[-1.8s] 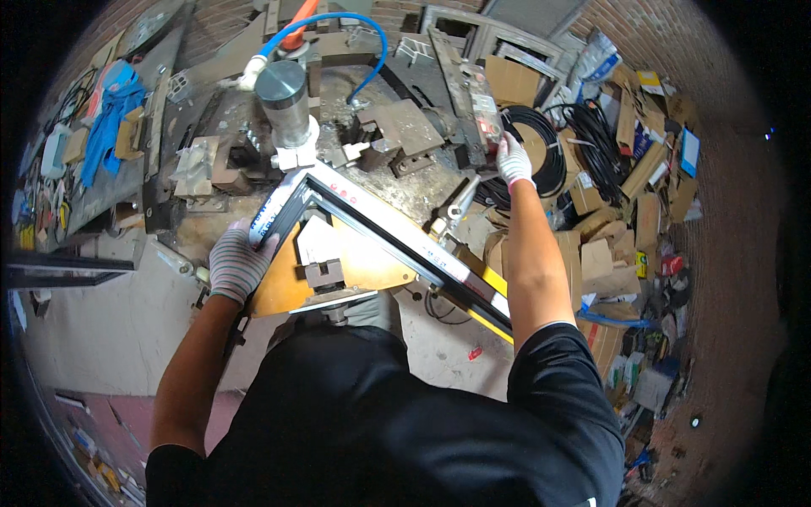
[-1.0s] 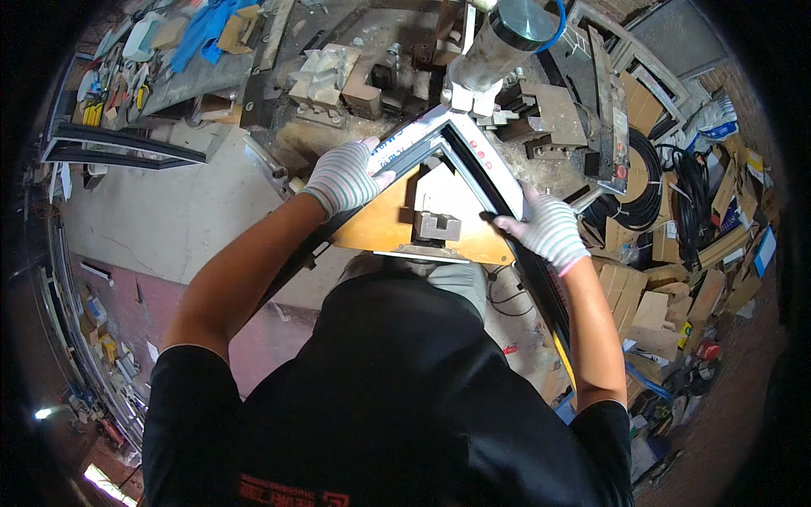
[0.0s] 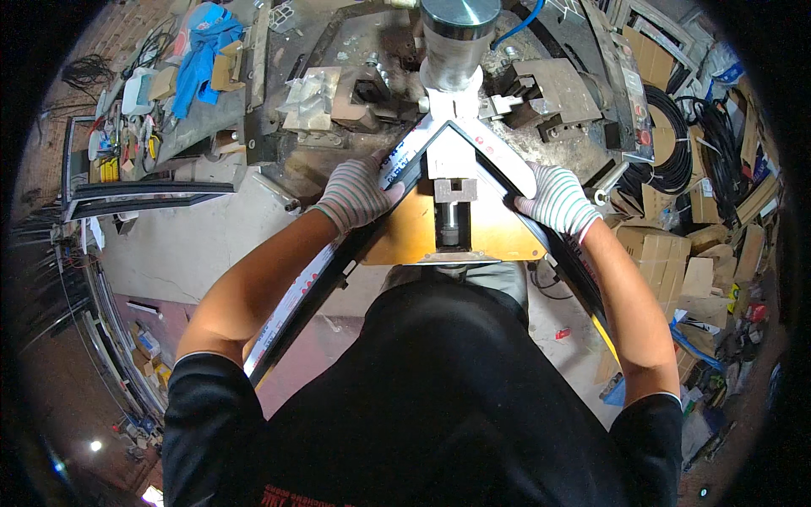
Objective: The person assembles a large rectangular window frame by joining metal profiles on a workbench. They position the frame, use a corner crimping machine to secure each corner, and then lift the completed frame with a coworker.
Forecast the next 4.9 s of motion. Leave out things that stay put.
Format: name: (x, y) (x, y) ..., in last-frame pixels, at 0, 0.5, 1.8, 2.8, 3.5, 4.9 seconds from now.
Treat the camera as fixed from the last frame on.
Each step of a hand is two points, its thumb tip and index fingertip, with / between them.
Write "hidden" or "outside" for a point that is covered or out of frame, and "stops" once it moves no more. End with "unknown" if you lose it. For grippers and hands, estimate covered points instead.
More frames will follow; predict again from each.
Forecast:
left hand: (400, 184)/(384, 156) (393, 185)/(386, 159) (396, 187)/(382, 152) (399, 188)/(381, 168) (413, 175)/(388, 151) (370, 199)/(352, 171)
right hand: (513, 201)/(523, 178) (512, 199)/(521, 177) (512, 201)/(522, 180) (513, 200)/(522, 179) (513, 190)/(538, 172) (603, 304)/(631, 296)

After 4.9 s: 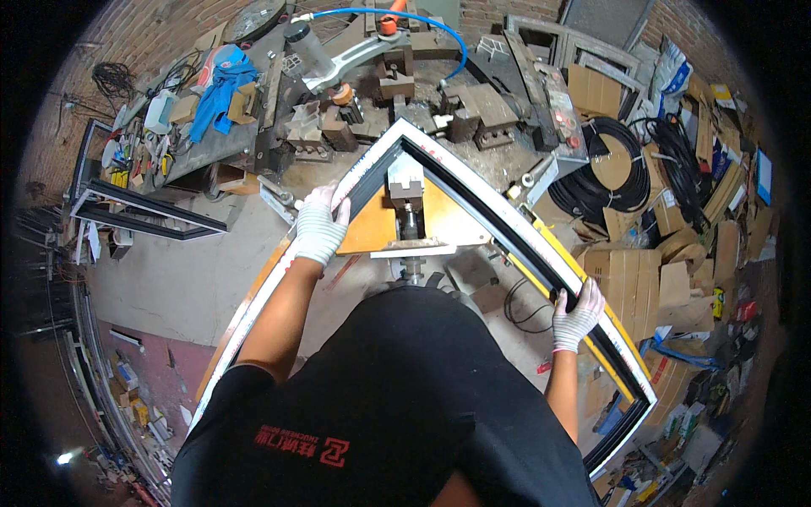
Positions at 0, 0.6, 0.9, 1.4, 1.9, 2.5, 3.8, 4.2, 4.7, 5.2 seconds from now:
large rectangular metal window frame: (424, 147) (567, 286) (570, 295) (574, 289) (547, 245) (511, 210) (318, 218) (305, 245) (294, 263) (292, 266)
left hand: (346, 204)/(333, 182) (331, 187)/(313, 168) (326, 177)/(299, 167) (317, 182)/(295, 181) (303, 220)/(277, 221) (229, 252)/(206, 261) (188, 391)/(185, 407) (211, 423)/(218, 439) (229, 438)/(235, 454) (228, 440)/(233, 453)
right hand: (564, 295)/(589, 280) (603, 442)/(602, 458) (603, 445)/(600, 456) (614, 447)/(608, 461) (647, 435)/(641, 450) (677, 379)/(675, 392) (575, 218)/(596, 220) (529, 208)/(555, 209) (492, 201)/(518, 199) (495, 197)/(521, 197)

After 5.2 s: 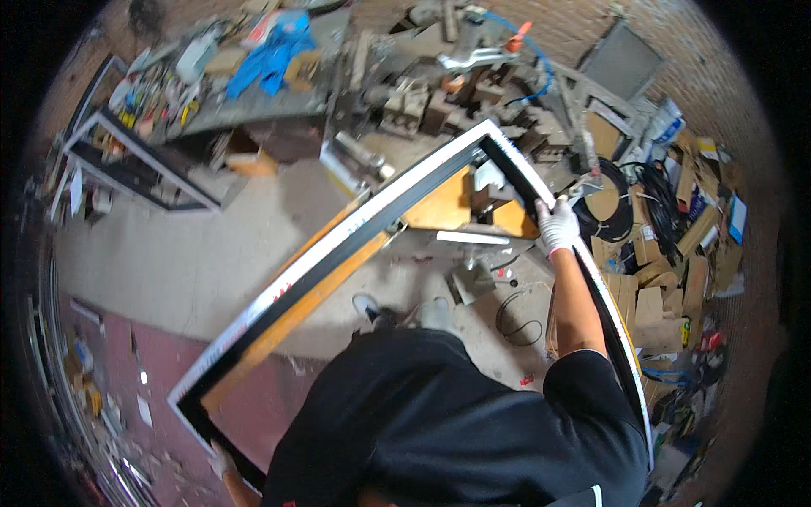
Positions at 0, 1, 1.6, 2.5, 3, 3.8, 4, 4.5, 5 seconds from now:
large rectangular metal window frame: (340, 238) (504, 152) (501, 145) (491, 133) (478, 135) stops
left hand: (210, 440)/(213, 456) (246, 356)/(204, 324) (249, 354)/(205, 328) (404, 220)/(391, 184) (455, 167)/(433, 157) (453, 169)/(430, 164) stops
right hand: (539, 203)/(557, 206) (602, 325)/(631, 318) (596, 336)/(628, 318) (559, 254)/(582, 231) (512, 190)/(525, 177) (508, 190)/(522, 184) (508, 192)/(520, 187) (510, 190)/(515, 184) (509, 189)/(514, 184)

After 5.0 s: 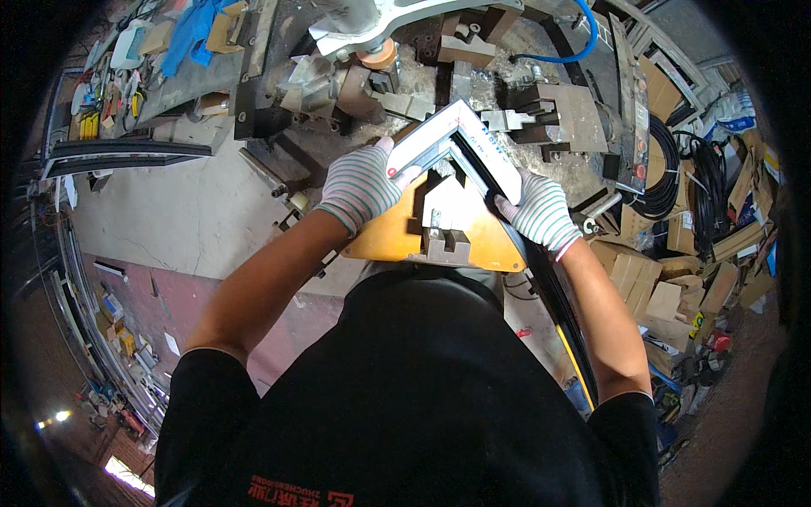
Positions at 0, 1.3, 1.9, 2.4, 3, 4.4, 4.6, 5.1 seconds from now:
large rectangular metal window frame: (457, 117) (460, 117) (455, 114) (467, 125) (448, 125) (467, 143) (468, 138) (468, 134)
swing clamp arm with pneumatic cylinder: (350, 15) (350, 15) (350, 15) (492, 58) (521, 81) stops
left hand: (413, 172)/(385, 159) (408, 170)/(387, 156) (384, 89)/(327, 49) (481, 102)/(466, 41) (394, 187)/(368, 159) (388, 182)/(366, 155) stops
right hand: (495, 198)/(511, 182) (495, 197)/(511, 177) (501, 205)/(523, 188) (499, 203)/(520, 190) (505, 213)/(523, 193) (504, 211)/(516, 195) stops

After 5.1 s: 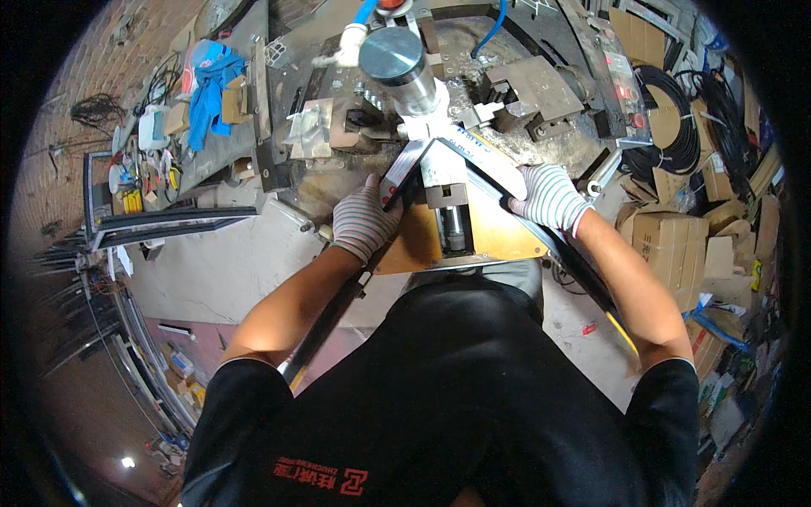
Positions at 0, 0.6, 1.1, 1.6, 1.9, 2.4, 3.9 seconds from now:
large rectangular metal window frame: (459, 139) (445, 138) (448, 138) (456, 138) (456, 137) (463, 137) (440, 126)
left hand: (398, 200)/(376, 179) (393, 197)/(368, 189) (394, 195)/(370, 188) (399, 198)/(376, 187) (401, 196)/(376, 188) (411, 192)/(383, 180) (356, 271)/(328, 262)

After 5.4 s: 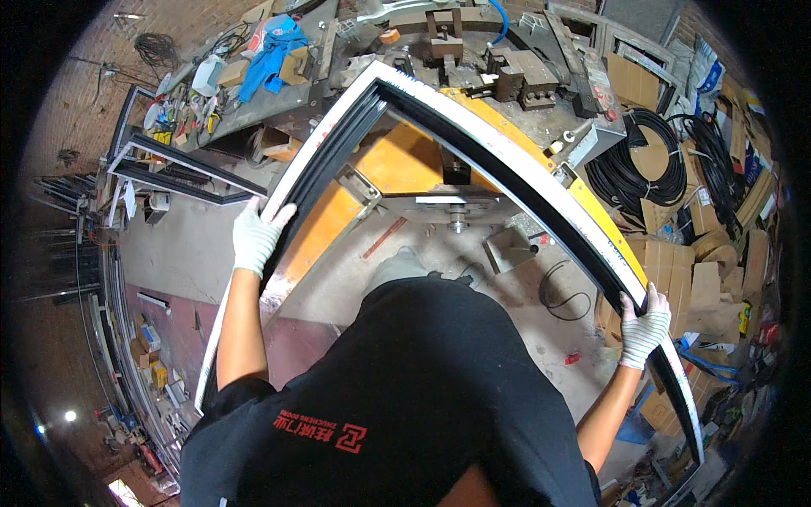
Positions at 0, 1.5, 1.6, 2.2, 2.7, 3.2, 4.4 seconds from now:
large rectangular metal window frame: (383, 79) (554, 235) (559, 232) (626, 262) (691, 314) (714, 326) (734, 350)
left hand: (295, 208)/(262, 201) (259, 261)/(244, 251) (264, 243)/(244, 231) (513, 227)/(520, 186) (640, 289)/(649, 261) (677, 312)/(685, 290) (668, 321)/(669, 313)
right hand: (623, 297)/(651, 283) (494, 281)/(519, 266) (492, 329)/(515, 319) (498, 446)/(505, 447) (538, 453)/(537, 455) (637, 461)/(640, 466) (707, 457)/(704, 469)

